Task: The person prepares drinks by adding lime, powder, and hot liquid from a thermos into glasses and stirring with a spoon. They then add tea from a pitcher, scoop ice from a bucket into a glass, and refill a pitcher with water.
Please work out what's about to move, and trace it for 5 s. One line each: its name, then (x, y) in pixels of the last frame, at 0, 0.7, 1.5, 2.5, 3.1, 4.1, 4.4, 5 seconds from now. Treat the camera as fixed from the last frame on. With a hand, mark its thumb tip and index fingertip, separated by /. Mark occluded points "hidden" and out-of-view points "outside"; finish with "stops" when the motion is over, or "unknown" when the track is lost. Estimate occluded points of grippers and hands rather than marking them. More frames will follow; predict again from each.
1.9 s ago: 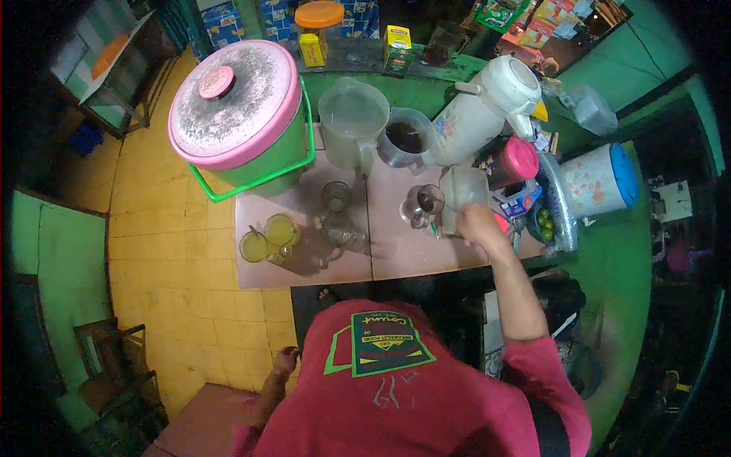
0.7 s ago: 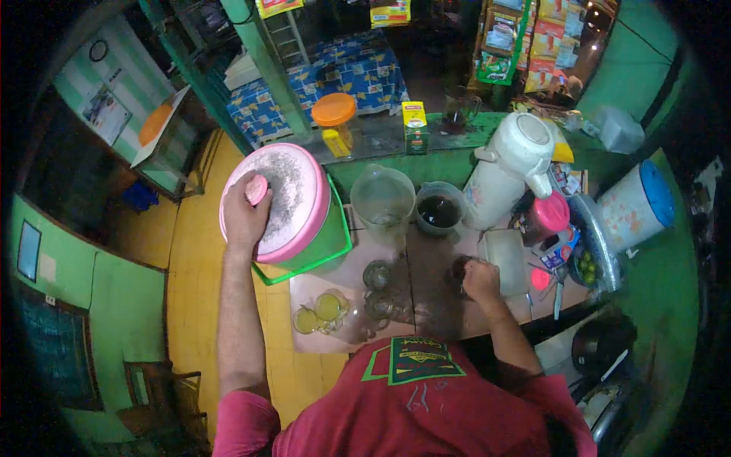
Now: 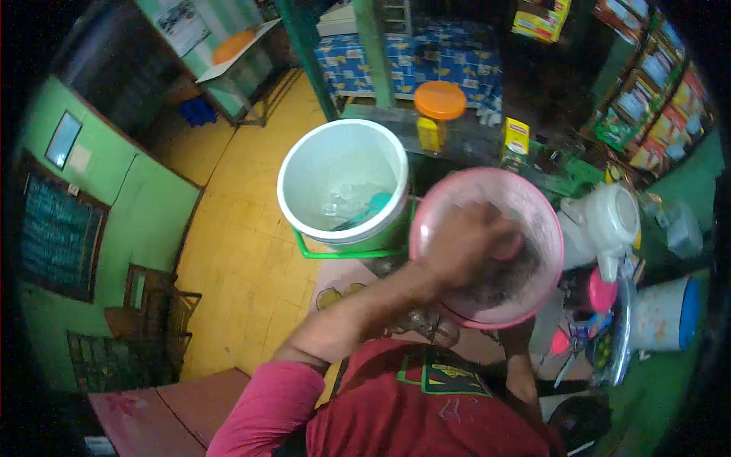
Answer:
pink ice bucket lid: (488, 247) (428, 221) stops
glass mug of tea: (496, 313) (496, 313) (495, 326) (328, 154) (331, 146) (322, 130) (314, 129) (320, 127)
metal spoon: hidden hidden hidden (317, 146) hidden (299, 122) (293, 117) hidden
turquoise ice scoop: (368, 213) (368, 213) (368, 213) (368, 213) (368, 213) (369, 201) (370, 198) (344, 214)
left hand: (497, 255)/(509, 230) (480, 325)/(486, 302) (496, 345)/(489, 339) (314, 172)/(289, 180) (324, 161)/(321, 154) (311, 153)/(305, 153) (308, 151)/(290, 159) (310, 152)/(305, 151)
right hand: (489, 316)/(496, 300) (506, 314)/(505, 312) (509, 319)/(508, 319) (307, 115)/(320, 113) (316, 107)/(324, 107) (361, 215)/(367, 209) (378, 201)/(378, 196) (361, 197)/(361, 196)

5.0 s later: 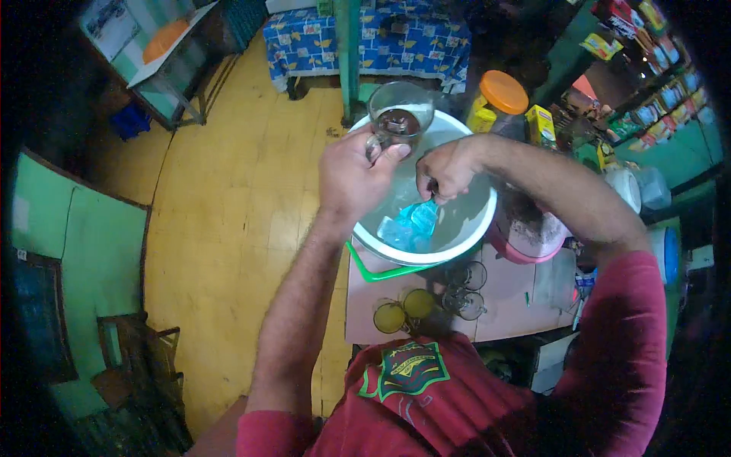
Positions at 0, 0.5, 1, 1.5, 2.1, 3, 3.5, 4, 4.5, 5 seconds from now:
pink ice bucket lid: (530, 226) (530, 226) (530, 226) (530, 226) (530, 226) (530, 226) (543, 214) (438, 188) (425, 186) (425, 186)
glass mug of tea: (399, 117) (407, 125) (413, 126) (398, 117) (403, 119) (404, 130) (407, 344) (472, 384) (501, 342) (509, 314)
metal spoon: hidden hidden (446, 125) hidden hidden hidden hidden hidden hidden (519, 321)
turquoise ice scoop: (416, 222) (476, 175) (478, 64) (392, 202) (424, 213) (469, 154) (453, 250) hidden hidden hidden
large translucent plastic pitcher: hidden hidden hidden hidden hidden hidden hidden (538, 245) (520, 227) (604, 302)
left hand: (401, 152)/(387, 150) (407, 158)/(380, 160) (409, 162)/(381, 163) (405, 150)/(390, 143) (403, 153)/(378, 160) (408, 153)/(380, 167) (411, 372)/(398, 360) (474, 404)/(469, 394) (491, 361)/(487, 353) (503, 331)/(497, 322)
right hand: (445, 202)/(433, 198) (522, 166)/(508, 165) (526, 61)/(520, 49) (416, 198)/(411, 195) (466, 191)/(452, 190) (513, 142)/(507, 131) (556, 201)/(557, 177) (493, 165)/(491, 134) (529, 225)/(514, 224) (631, 318)/(625, 307)

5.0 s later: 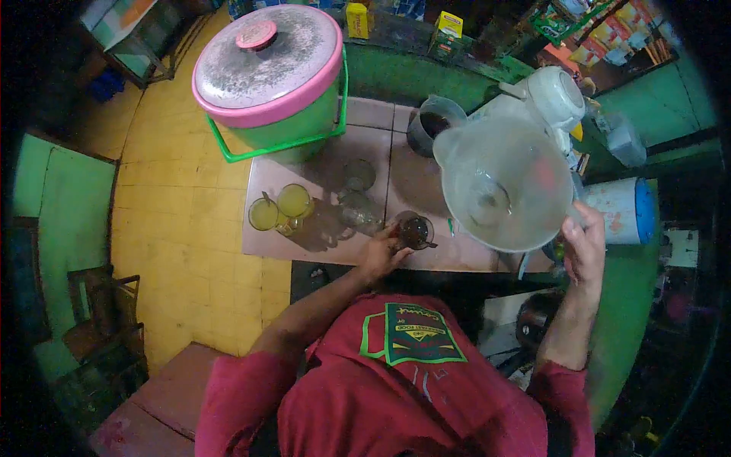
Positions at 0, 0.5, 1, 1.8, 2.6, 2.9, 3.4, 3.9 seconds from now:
glass mug of tea: (415, 232) (412, 232) (415, 232) (429, 219) (420, 239) stops
large translucent plastic pitcher: (505, 183) (469, 272) (475, 267) (482, 273) (320, 407) (301, 391) (293, 396) (295, 387)
large blue water bottle: hidden hidden hidden hidden (256, 456) (256, 456) outside (287, 434)
left hand: (406, 252)/(401, 241) (386, 266)/(385, 241) (407, 251)/(398, 246) (417, 232)/(410, 234) (309, 397)/(303, 395) (283, 383)/(289, 379) (278, 385)/(276, 380) (280, 381)/(275, 375)
right hand: (565, 220)/(556, 207) (495, 273)/(512, 274) (488, 268)/(513, 273) (500, 298)/(507, 311) (290, 453)/(290, 453) outside outside (286, 430)/(299, 427)

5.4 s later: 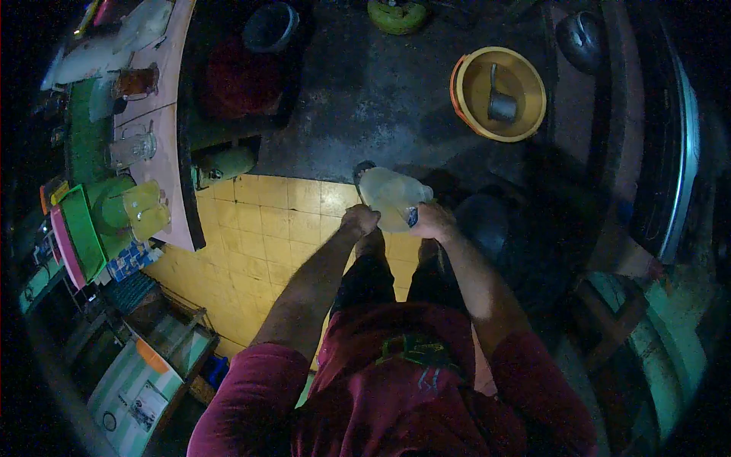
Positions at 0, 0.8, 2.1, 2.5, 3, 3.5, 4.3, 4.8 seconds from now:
large translucent plastic pitcher: (392, 198) (393, 196) (404, 195) (408, 207) (452, 236) (374, 250) (87, 196) (92, 165)
large blue water bottle: (477, 228) (480, 227) (498, 233) (506, 256) (553, 324) (542, 336) hidden hidden
left hand: (377, 218)/(368, 219) (376, 212)/(368, 214) (389, 217)/(382, 215) (385, 221)/(380, 220) (413, 252)/(412, 252) (377, 290)/(387, 288) (77, 207)/(93, 180) (44, 267)/(45, 262)
right hand: (408, 230)/(413, 211) (416, 225)/(417, 206) (420, 227)/(425, 208) (430, 254)/(431, 235) (532, 359)/(551, 343) (587, 351)/(593, 351) (90, 206)/(95, 191) (87, 157)/(90, 144)

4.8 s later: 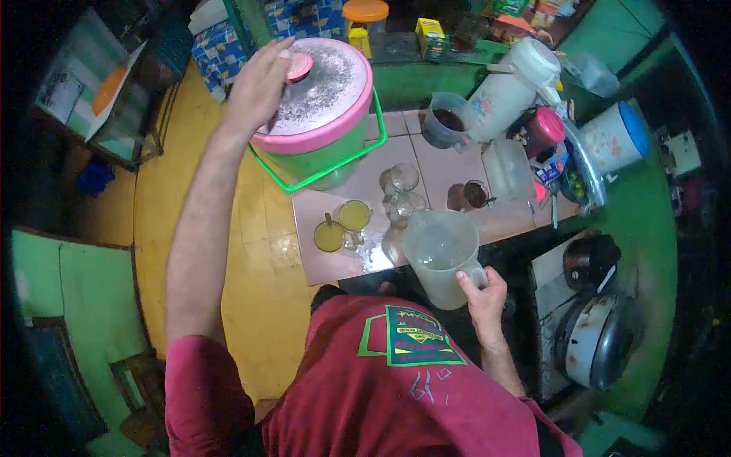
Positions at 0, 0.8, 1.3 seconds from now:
left hand: (288, 55)/(285, 38) (298, 69)/(291, 52) (299, 71)/(292, 54)
right hand: (460, 275)/(471, 282) (463, 254)/(474, 263) (464, 259)/(478, 267)

